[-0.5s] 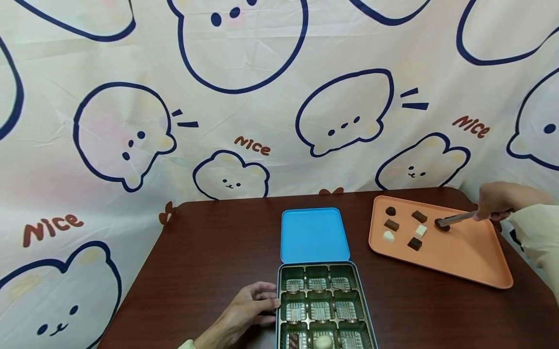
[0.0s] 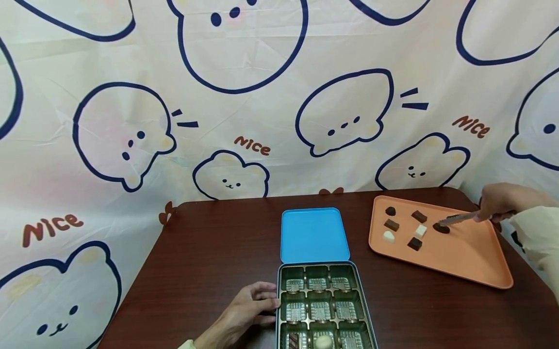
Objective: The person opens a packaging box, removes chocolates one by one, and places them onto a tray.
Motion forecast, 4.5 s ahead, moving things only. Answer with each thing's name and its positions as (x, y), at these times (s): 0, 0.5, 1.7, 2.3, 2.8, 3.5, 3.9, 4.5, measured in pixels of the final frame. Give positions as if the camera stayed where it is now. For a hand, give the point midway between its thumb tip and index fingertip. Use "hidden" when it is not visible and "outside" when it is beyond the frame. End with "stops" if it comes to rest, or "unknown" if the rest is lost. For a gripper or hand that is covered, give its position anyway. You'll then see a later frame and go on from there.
dark metal tongs: hidden hidden (347, 288) (338, 314) (339, 318) (336, 326) (336, 325) (339, 318)

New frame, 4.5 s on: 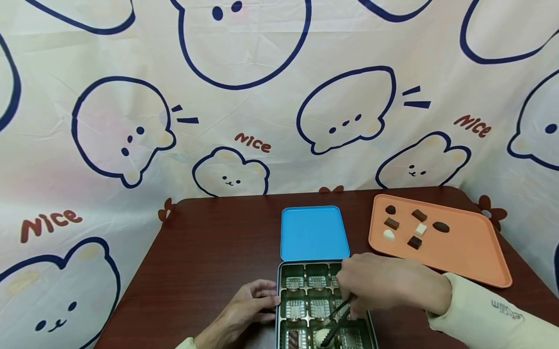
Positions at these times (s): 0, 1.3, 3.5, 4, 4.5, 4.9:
dark metal tongs: (340, 316) (364, 247) hidden hidden (454, 223) (394, 231)
white oval chocolate: (323, 336) (340, 264) hidden (445, 239) stops
right hand: (344, 315) (376, 251) unknown

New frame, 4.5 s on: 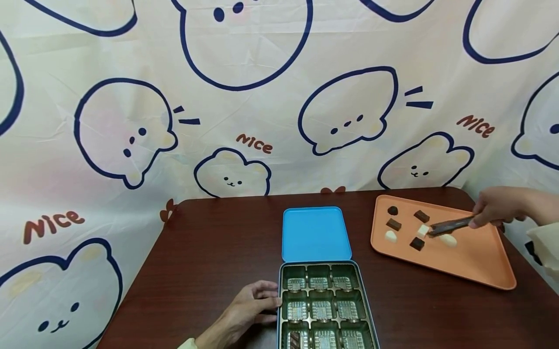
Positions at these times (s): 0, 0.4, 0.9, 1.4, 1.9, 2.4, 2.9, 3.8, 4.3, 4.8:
dark metal tongs: (457, 224) (397, 233) (356, 262) (332, 297) (318, 312) (311, 316) (305, 321) (305, 323) (308, 319) (306, 323)
right hand: (466, 229) (409, 237) (362, 267) (335, 297) (323, 312) (313, 317) (315, 323) (313, 318) (319, 318) (316, 323)

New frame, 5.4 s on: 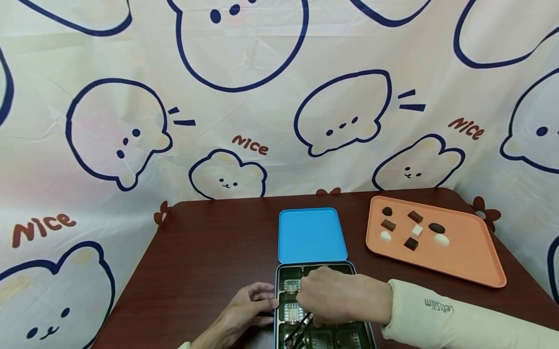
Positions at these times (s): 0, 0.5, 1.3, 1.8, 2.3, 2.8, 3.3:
dark metal tongs: (301, 326) (303, 322) (305, 304) (313, 280) (326, 251) (350, 231) (376, 222)
ridged brown rectangular chocolate: (293, 342) (293, 341) (291, 324) (297, 299) (309, 271) (333, 247) (360, 233)
right hand: (311, 321) (314, 317) (313, 303) (318, 277) (331, 255) (358, 237) (386, 226)

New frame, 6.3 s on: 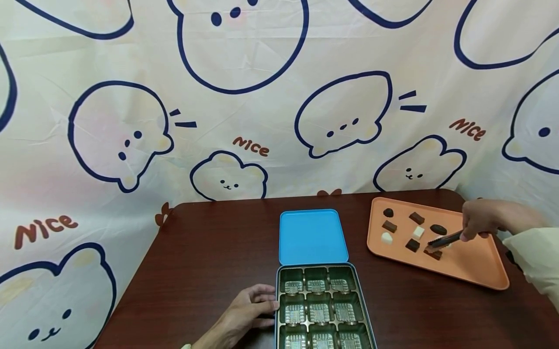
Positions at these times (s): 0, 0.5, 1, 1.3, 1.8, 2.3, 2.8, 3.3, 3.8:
dark metal tongs: hidden hidden hidden (417, 230) (402, 236) (389, 246) (385, 259) (387, 264) (396, 275)

